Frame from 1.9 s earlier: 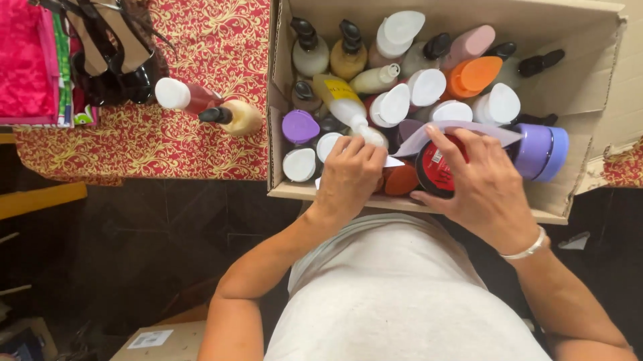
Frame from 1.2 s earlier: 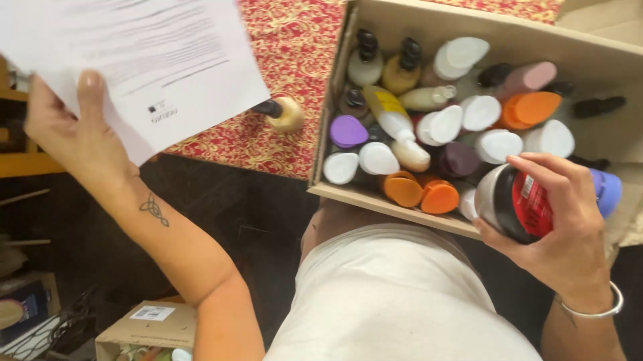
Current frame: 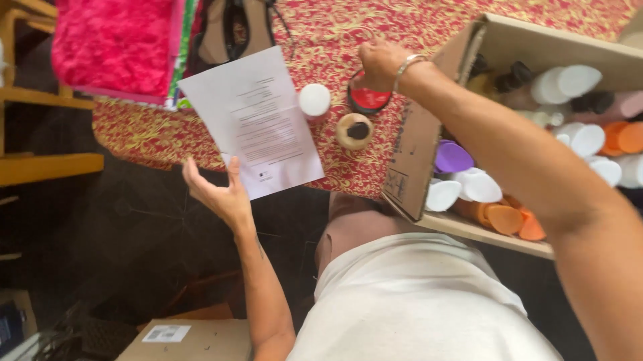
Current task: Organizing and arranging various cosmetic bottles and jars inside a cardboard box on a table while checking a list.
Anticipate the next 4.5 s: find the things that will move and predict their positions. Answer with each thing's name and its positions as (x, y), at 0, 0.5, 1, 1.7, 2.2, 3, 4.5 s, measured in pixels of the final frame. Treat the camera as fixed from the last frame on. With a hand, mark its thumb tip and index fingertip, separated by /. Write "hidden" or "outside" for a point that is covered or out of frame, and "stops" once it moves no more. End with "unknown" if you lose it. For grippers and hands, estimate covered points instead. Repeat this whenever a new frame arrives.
printed paper sheet: (253, 122) (295, 136) stops
purple-blue jar: outside outside outside outside (480, 150) (360, 40) (362, 44)
white pump bottle with yellow sleeve: (489, 142) (489, 142) (495, 125) (481, 127) stops
left hand: (234, 159)/(189, 159) (509, 189)/(551, 176) (507, 158)/(511, 165) outside (466, 180)/(519, 98) (362, 47)/(349, 17) (491, 173)/(501, 160)
right hand: (349, 86)/(363, 63) outside outside outside (562, 268)/(598, 178) outside outside

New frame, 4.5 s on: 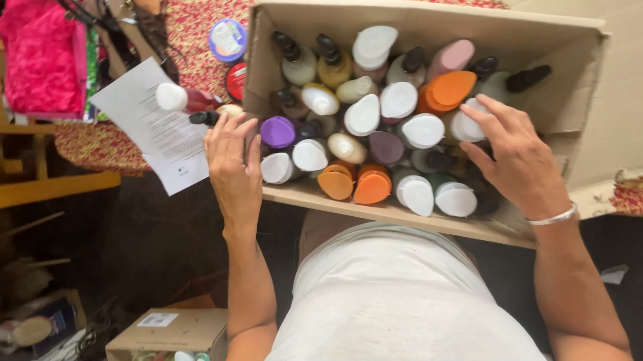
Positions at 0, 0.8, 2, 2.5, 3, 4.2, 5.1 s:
white pump bottle with yellow sleeve: (320, 99) (320, 99) (285, 89) (222, 2) outside outside outside
white bottle with black pump: (511, 141) (511, 141) (511, 141) (511, 141) (511, 141) hidden outside
left hand: (256, 136)/(256, 123) (295, 88)/(298, 93) (305, 105)/(302, 73) outside (273, 14)/(280, 3) (416, 177)/(428, 158) (439, 188)/(451, 178)
right hand: (467, 145)/(466, 109) (346, 143)/(338, 115) (267, 86)/(272, 68) (395, 164)/(418, 127) (455, 209)/(475, 193) (513, 131)/(511, 129) outside

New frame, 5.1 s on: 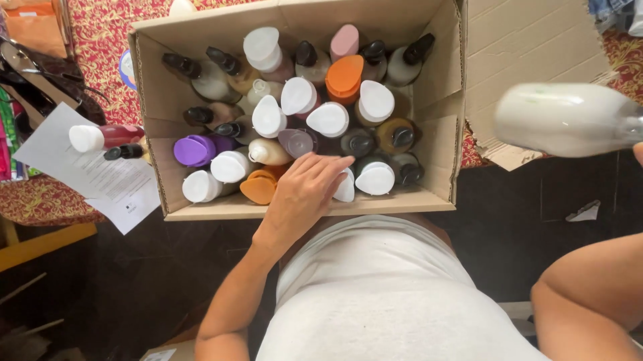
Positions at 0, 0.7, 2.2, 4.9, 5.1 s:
white bottle with black pump: (568, 120) (469, 107) hidden (471, 98) (471, 98)
cream bottle with black pump: (237, 129) (237, 129) (237, 129) (553, 138) (527, 116)
left hand: (345, 174)/(354, 161) (389, 61)/(408, 58) (180, 131)/(191, 128) (170, 74)/(181, 64) (189, 69)/(197, 57)
right hand: (584, 132)/(587, 120) (455, 113)/(479, 99) unknown

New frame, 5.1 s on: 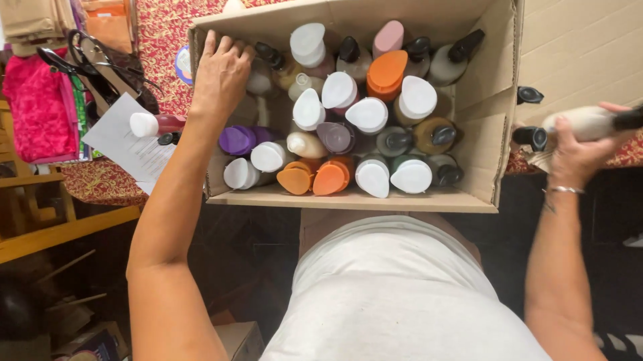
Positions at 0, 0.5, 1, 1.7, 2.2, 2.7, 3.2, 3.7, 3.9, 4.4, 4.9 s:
cream bottle with black pump: (585, 123) (566, 124) stops
off-white bottle with black pump: (256, 78) (259, 81) (261, 87) (153, 128) (189, 141) (615, 53) (569, 89) (547, 85) stops
yellow bottle with black pump: (284, 69) (284, 69) (284, 69) (276, 65) (259, 56) outside (636, 84) (598, 90) stops
left hand: (239, 65)/(247, 54) (265, 79)/(247, 47) (242, 86)/(249, 91) (103, 137)/(84, 129) (133, 169)/(124, 138) (581, 27)/outside (573, 86)/(603, 64) (312, 94)/(313, 66) (250, 87)/(256, 76) (285, 133)/(297, 105) (295, 98)/(311, 86)
right hand: (563, 119)/(612, 113) (580, 140)/(597, 147) unknown

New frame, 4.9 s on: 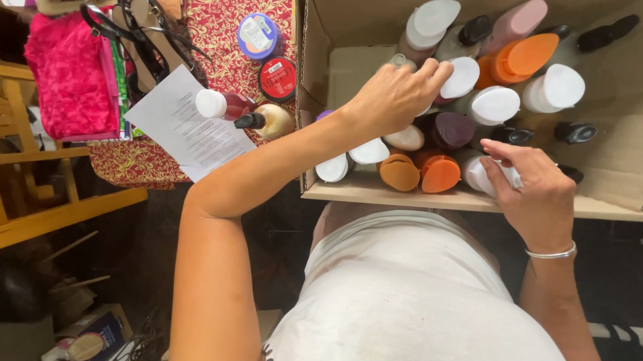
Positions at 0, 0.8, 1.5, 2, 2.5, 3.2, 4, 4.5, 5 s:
cream bottle with clear pump: (399, 63) (400, 67) (402, 70) (398, 61) (488, 77) (594, 96) stops
gray-green bottle with white cap: (494, 105) (494, 105) (494, 105) (494, 105) (494, 105) (449, 80) (384, 45) (353, 56) (341, 32)
green bottle with white cap: (533, 179) (533, 179) (533, 179) (533, 179) (533, 179) (533, 179) (541, 183) (527, 175) (565, 138)
left hand: (408, 85)/(438, 73) (384, 113)/(403, 69) (374, 79)/(396, 63) (392, 73)/(385, 49) unknown
right hand: (486, 158)/(487, 146) (488, 156)/(492, 142) (492, 157)/(494, 142) (583, 150)/(590, 141) outside (575, 171)/(584, 150) (523, 196)/(534, 167) (521, 192)/(519, 162) (629, 59)/outside

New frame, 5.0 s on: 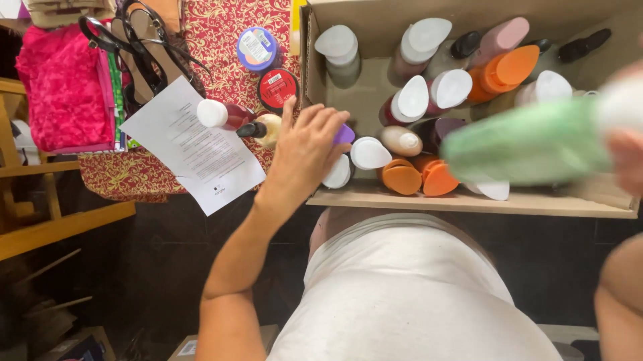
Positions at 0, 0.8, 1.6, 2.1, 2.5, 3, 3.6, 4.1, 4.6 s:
green bottle with white cap: (548, 138) (329, 86) (332, 88) stops
purple bottle with purple cap: (343, 134) (334, 129) (360, 88) (383, 42) (375, 41) stops
pale green bottle with white cap: (490, 189) (490, 189) (490, 189) (490, 189) (490, 189) (490, 189) (481, 166) (522, 165) (450, 111)
left hand: (348, 145)/(346, 115) (314, 151)/(333, 123) (373, 117)/(345, 72) (376, 66)/(371, 31) (407, 59)/outside (448, 115)/(448, 99) (357, 147)/(351, 129) (370, 169)/(375, 134) (360, 152)/(371, 152)
right hand: (601, 65)/(612, 29) (326, 108)/(327, 58) (547, 96)/(550, 85) (569, 97)/(574, 86) (605, 142)/(608, 131) (614, 139)/(618, 132) (462, 180)/(481, 156) (537, 167)/(529, 146) (489, 112)/(492, 74)

